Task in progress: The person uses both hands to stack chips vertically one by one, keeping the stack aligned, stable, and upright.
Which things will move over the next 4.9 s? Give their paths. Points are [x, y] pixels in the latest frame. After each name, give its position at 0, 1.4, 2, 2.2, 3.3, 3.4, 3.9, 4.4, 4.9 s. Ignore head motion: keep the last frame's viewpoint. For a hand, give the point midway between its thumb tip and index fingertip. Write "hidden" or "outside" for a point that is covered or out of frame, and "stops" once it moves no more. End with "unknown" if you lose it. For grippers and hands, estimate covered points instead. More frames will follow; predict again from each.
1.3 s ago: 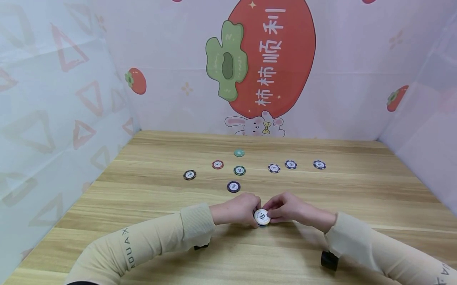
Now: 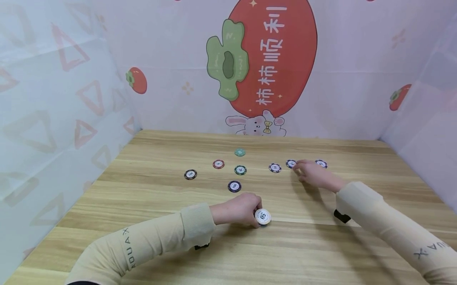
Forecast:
blue and white poker chip: [321, 163] [317, 166] [316, 166] [316, 166] [316, 167] [315, 168] [315, 168] [314, 173] [305, 178]
right hand: [294, 173] [313, 166] [312, 167] [314, 167] [312, 166] [312, 167] [311, 169] [309, 169] [301, 174]

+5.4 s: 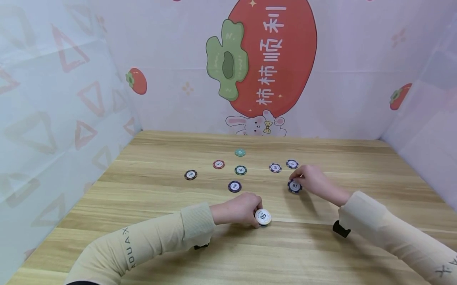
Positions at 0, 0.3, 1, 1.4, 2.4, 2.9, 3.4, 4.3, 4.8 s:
blue and white poker chip: [295, 186] [289, 192] [277, 202] [272, 209] [264, 215] stops
right hand: [290, 181] [285, 185] [275, 197] [270, 204] [262, 211] [262, 211] [267, 193] [280, 170] [284, 169]

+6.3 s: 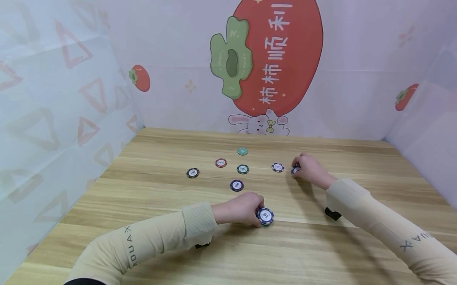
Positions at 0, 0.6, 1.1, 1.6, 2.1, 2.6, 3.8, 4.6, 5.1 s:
blue and white poker chip: [296, 169] [295, 181] [293, 188] [285, 197] [276, 206] [271, 211] [266, 216] stops
right hand: [290, 172] [288, 177] [284, 184] [278, 191] [269, 201] [267, 205] [263, 198] [269, 175] [272, 172]

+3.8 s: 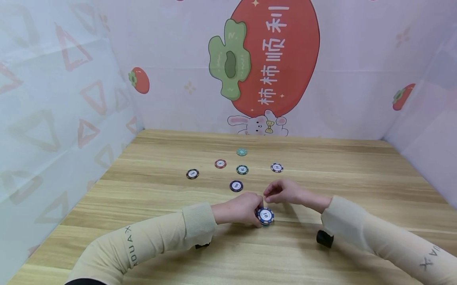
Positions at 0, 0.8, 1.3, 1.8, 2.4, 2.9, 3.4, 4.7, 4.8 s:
dark blue and white poker chip: [277, 168] [277, 168] [277, 169] [279, 173] [278, 177] [280, 181] [279, 193] [270, 207] [270, 208]
right hand: [262, 198] [268, 176] [271, 172] [274, 174] [273, 176] [274, 180] [272, 187] [267, 204] [266, 206]

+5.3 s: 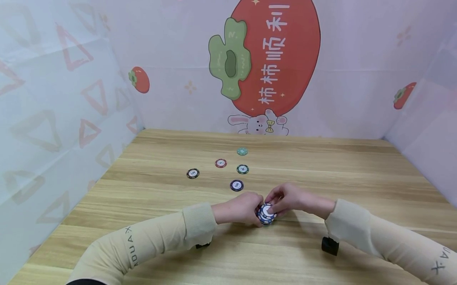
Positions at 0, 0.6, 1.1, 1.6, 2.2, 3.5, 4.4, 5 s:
purple poker chip: [236, 185] [236, 185] [236, 185] [236, 185] [240, 187] [239, 187] [249, 198] [257, 205]
left hand: [259, 221] [259, 221] [258, 221] [253, 211] [242, 191] [236, 188] [248, 194] [253, 204]
right hand: [264, 209] [264, 212] [265, 220] stops

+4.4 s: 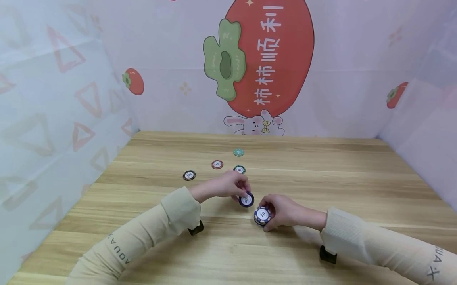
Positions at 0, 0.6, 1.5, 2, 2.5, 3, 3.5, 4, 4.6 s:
purple poker chip: [246, 199] [254, 207] [262, 213] stops
left hand: [245, 196] [251, 205] [256, 211] [256, 202] [246, 173] [240, 175] stops

